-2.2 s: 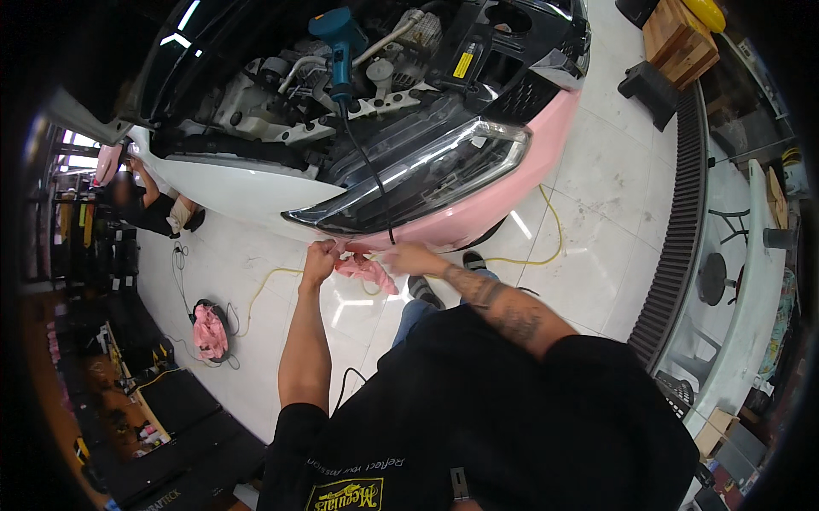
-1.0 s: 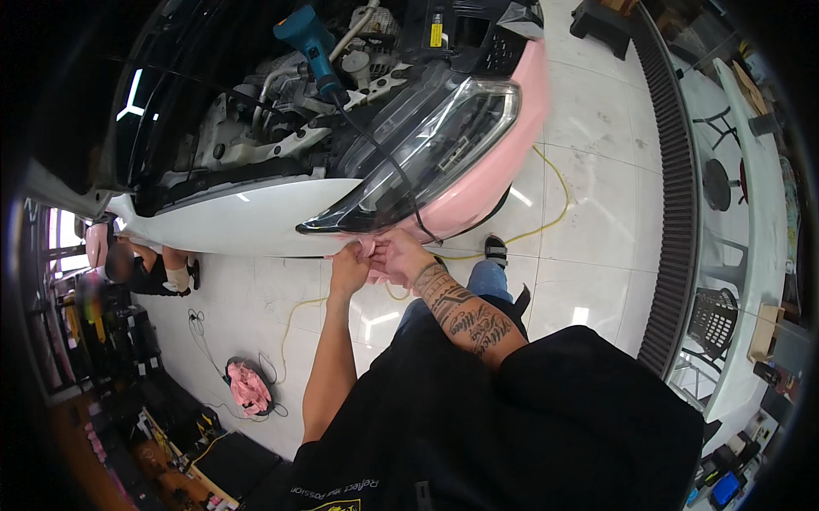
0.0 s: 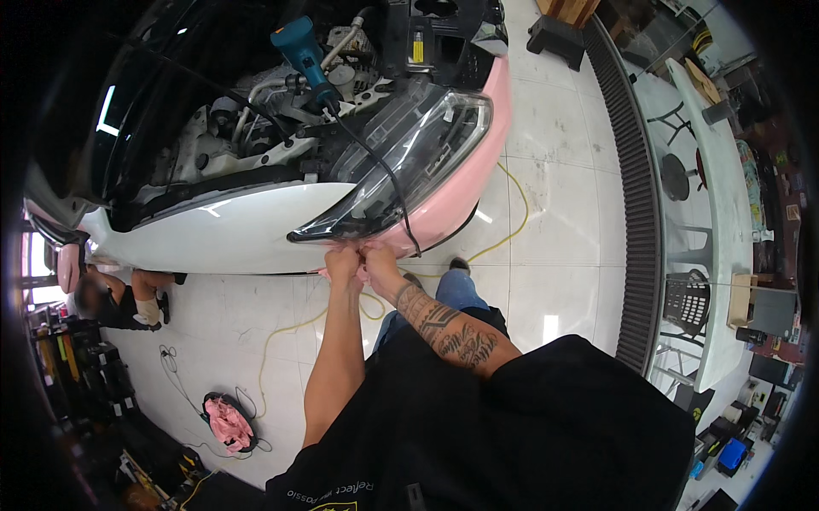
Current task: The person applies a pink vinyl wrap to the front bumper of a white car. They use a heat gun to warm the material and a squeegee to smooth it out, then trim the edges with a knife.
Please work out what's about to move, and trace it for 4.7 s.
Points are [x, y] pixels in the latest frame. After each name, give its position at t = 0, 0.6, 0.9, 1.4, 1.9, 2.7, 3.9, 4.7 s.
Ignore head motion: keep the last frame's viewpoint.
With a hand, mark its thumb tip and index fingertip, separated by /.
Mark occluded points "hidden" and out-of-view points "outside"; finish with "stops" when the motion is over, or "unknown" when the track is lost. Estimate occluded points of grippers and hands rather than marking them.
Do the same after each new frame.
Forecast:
crumpled pink vinyl offcut: [362, 272] [391, 273] [373, 283] [350, 287] [337, 288] [335, 278] [325, 287] [327, 279]
left hand: [355, 241]/[360, 242] [343, 256]/[348, 250] [319, 281]/[324, 272] [346, 316]/[348, 310] [327, 291]/[332, 281] [334, 256]/[346, 255] [328, 272]/[337, 275] [326, 278]/[330, 280]
right hand: [359, 247]/[354, 246] [347, 261]/[343, 264] [338, 298]/[346, 299] [368, 242]/[366, 239] [357, 239]/[358, 239] [350, 245]/[346, 247] [329, 254]/[328, 261] [334, 248]/[340, 252]

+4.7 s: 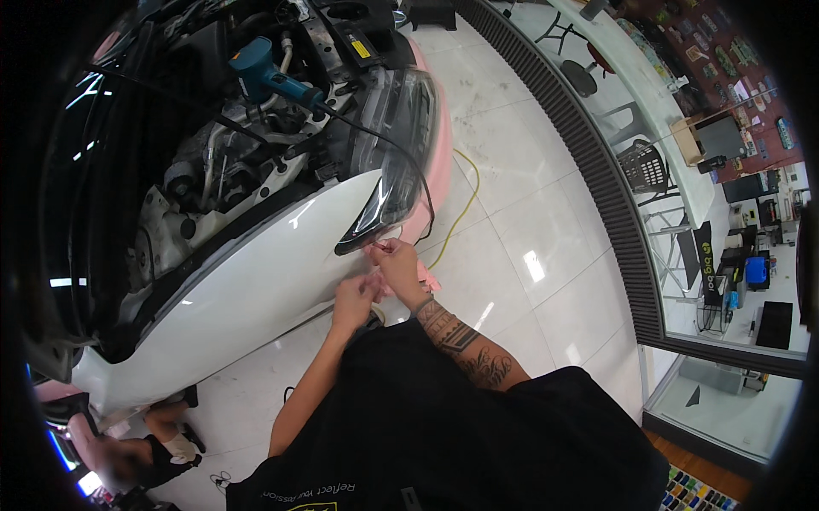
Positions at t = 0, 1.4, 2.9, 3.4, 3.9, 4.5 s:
crumpled pink vinyl offcut: [381, 281] [412, 268] [391, 286] [398, 290] stops
slim utility knife: hidden hidden [465, 246] [403, 226] [396, 228] [394, 231]
left hand: [376, 283]/[379, 284] [411, 277]/[411, 274] [411, 303]/[408, 301] [436, 327]/[425, 325] [443, 351]/[436, 348] [444, 352]/[437, 349]
right hand: [371, 249]/[376, 252] [421, 267]/[421, 275] [490, 261]/[474, 258] [417, 228]/[419, 226] [405, 230]/[402, 227] [410, 234]/[407, 232]

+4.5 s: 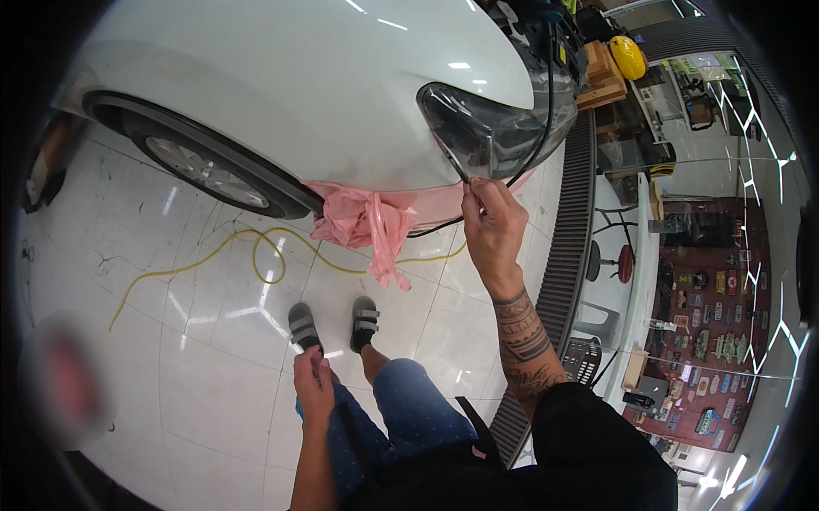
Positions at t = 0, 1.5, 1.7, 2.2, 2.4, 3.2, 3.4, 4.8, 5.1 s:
slim utility knife: [459, 170] [535, 278] [545, 277] [570, 238] [563, 240] [565, 227] [575, 225] [557, 243] [564, 236]
left hand: [323, 362]/[317, 351] [424, 160]/[416, 153] [421, 156]/[412, 150] [412, 154]/[408, 153] [402, 156]/[397, 155] [452, 211]/[449, 206] [449, 232]/[445, 228] [397, 137]/[393, 141] [324, 194]/[328, 199]
right hand: [468, 192]/[471, 186] [534, 287]/[527, 305] [551, 286]/[543, 298] [575, 245]/[570, 257] [571, 246]/[566, 258] [572, 233]/[569, 244] [583, 230]/[579, 242] [570, 249]/[566, 250] [576, 245]/[572, 247]

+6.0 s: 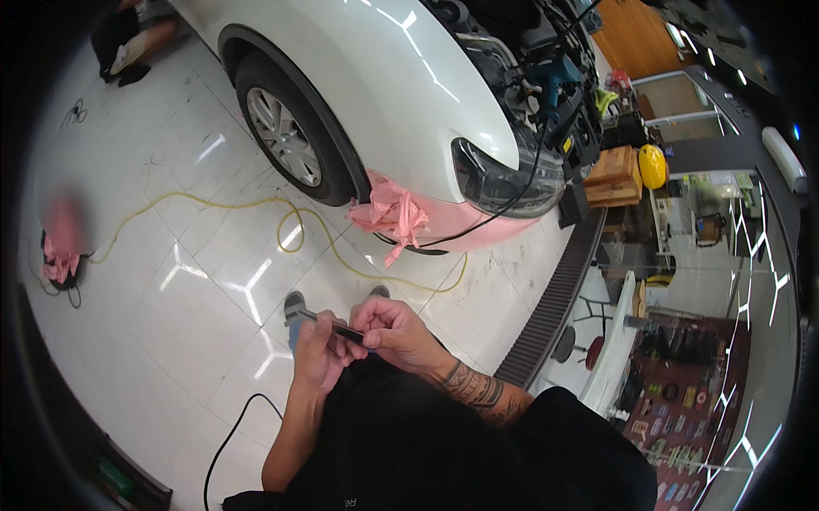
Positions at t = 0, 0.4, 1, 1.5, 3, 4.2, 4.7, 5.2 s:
slim utility knife: [335, 327] [312, 334] [420, 425] hidden hidden hidden hidden hidden
left hand: [316, 312]/[336, 337] [299, 326]/[318, 353] [364, 372]/[346, 381] [492, 244]/[469, 267] [173, 401]/[169, 406] [179, 330]/[236, 367] [218, 300]/[243, 310] [328, 192]/[328, 199]
right hand: [367, 339]/[359, 326] [353, 348]/[338, 334] [546, 510]/[513, 486] [664, 390]/[644, 383] [370, 173]/[362, 177] [289, 195]/[296, 191] [268, 157]/[275, 154] [356, 203]/[351, 205]

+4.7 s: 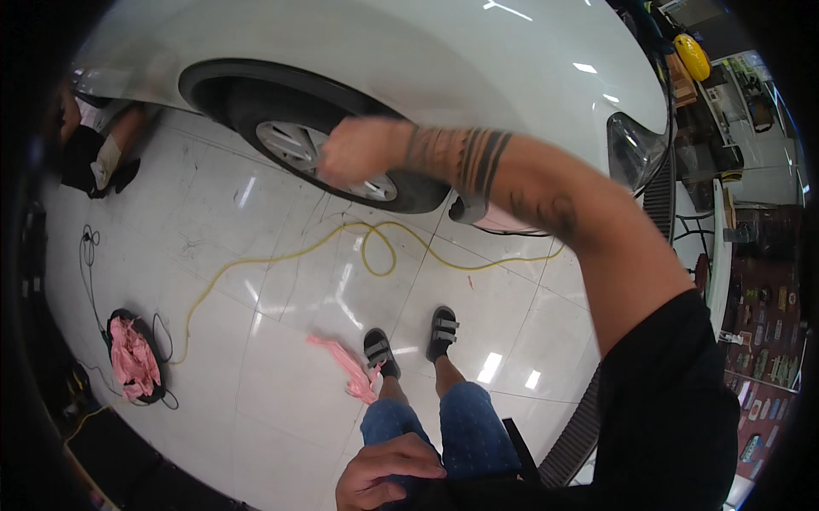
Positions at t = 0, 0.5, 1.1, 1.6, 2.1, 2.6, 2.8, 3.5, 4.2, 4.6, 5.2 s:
left hand: [402, 487]/[433, 469] [445, 226]/[446, 233] [460, 180]/[456, 187] [463, 188]/[465, 186] [473, 188]/[474, 190] [478, 184]/[481, 190] [479, 181]/[484, 189] [467, 193]/[469, 201] [403, 240]/[401, 254] [389, 295]/[394, 284] outside
right hand: [335, 209]/[341, 200] [474, 219]/[468, 223] [472, 186]/[468, 191] [476, 189]/[469, 196] [482, 193]/[474, 197] [483, 192]/[480, 195] [490, 189]/[484, 201] [480, 187]/[474, 189] [410, 235]/[404, 245] [496, 343]/[493, 342] [535, 465]/[537, 467]

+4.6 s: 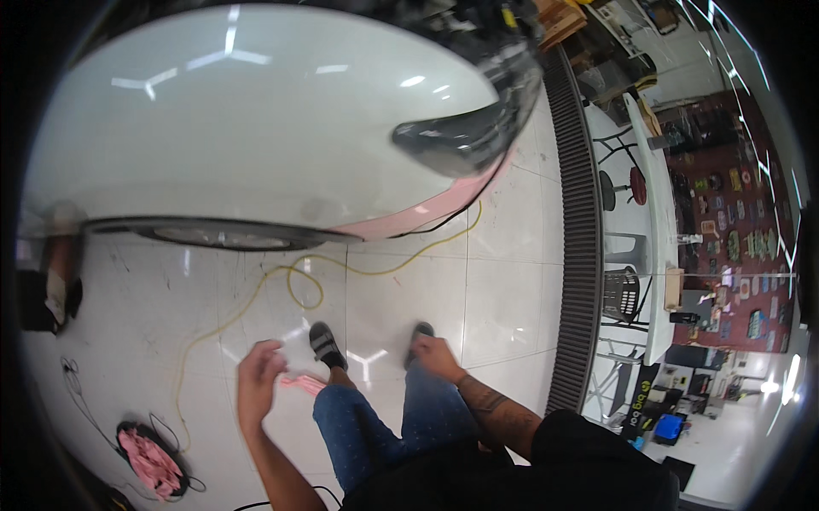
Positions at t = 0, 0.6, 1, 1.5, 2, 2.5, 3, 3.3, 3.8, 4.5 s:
teal heat gun: hidden outside outside outside [654, 16] [584, 11] outside outside outside outside
black plastic step stool: hidden [521, 55] [521, 55] [521, 55] [521, 55] [521, 55] [521, 55] [521, 55] [535, 30] outside
left hand: [278, 359]/[280, 348] outside [432, 168]/[408, 187] [339, 6]/[311, 11] [628, 51]/[621, 34] [585, 29]/[578, 30] outside/[554, 3] outside outside outside
right hand: [416, 347]/[414, 347] [524, 427]/[526, 428] [566, 260]/[564, 259] [595, 318]/[595, 320] [612, 149]/[614, 153] [593, 86]/[592, 88] [586, 56]/[584, 58] [576, 5]/[573, 7] outside outside

